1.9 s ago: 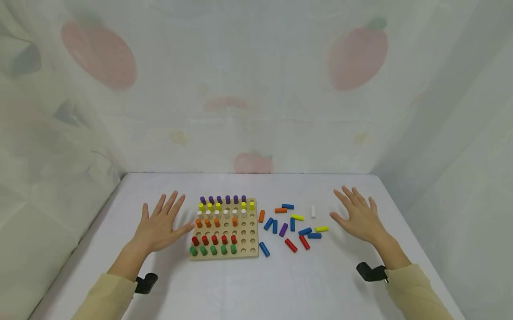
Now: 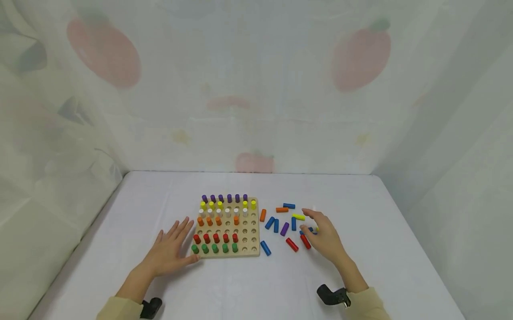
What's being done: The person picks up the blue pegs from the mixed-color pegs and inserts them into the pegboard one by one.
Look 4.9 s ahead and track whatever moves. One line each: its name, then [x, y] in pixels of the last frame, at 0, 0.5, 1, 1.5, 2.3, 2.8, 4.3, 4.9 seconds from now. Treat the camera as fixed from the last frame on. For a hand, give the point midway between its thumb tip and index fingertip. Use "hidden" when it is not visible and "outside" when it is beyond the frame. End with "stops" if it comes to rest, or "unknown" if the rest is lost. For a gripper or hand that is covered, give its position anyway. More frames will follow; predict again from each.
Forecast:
right hand: [296, 221] [287, 226] [278, 230] [267, 235] [260, 245] [259, 247] [261, 249] [258, 244]

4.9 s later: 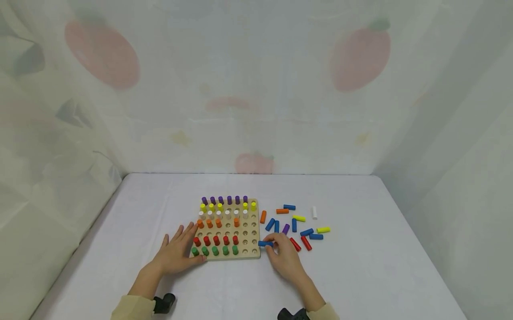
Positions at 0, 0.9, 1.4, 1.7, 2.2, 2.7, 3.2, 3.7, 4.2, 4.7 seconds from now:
blue wooden peg: [265, 244] [251, 233] [239, 229] [234, 228] [224, 226] [213, 225] [209, 224] [205, 226] [202, 229] [201, 231]
right hand: [259, 246] [244, 234] [233, 229] unknown

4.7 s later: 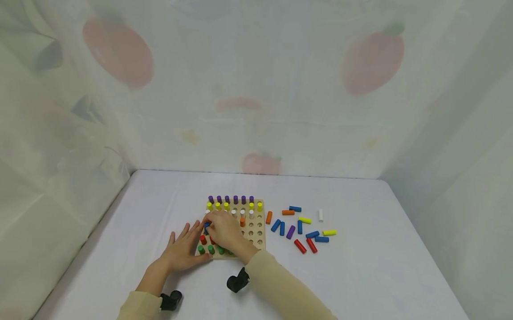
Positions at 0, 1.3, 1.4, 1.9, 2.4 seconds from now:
right hand: [198, 226] [197, 227] [197, 228] [199, 220] [209, 216]

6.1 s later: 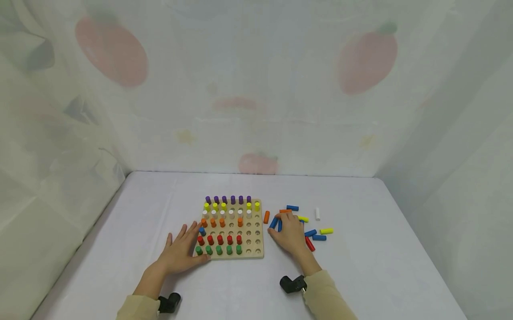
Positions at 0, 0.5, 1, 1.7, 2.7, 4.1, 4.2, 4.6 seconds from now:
blue wooden peg: [274, 223] [272, 216] [271, 213] [264, 213] [261, 213] [236, 216] [235, 216] [230, 217]
right hand: [266, 224] [265, 217] [264, 213] [256, 213] [255, 214] [233, 215] [231, 216] [225, 217]

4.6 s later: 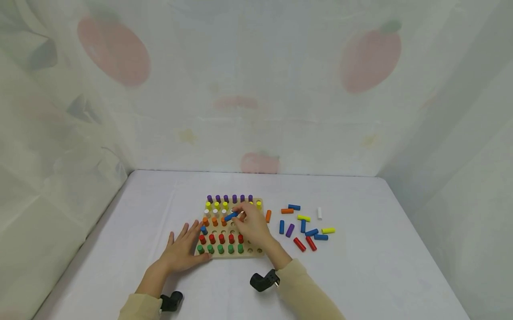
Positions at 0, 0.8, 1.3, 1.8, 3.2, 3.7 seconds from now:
blue wooden peg: [232, 216] [223, 222] [217, 226] [215, 228] stops
right hand: [226, 216] [215, 220] [208, 225] [206, 228] [205, 229] unknown

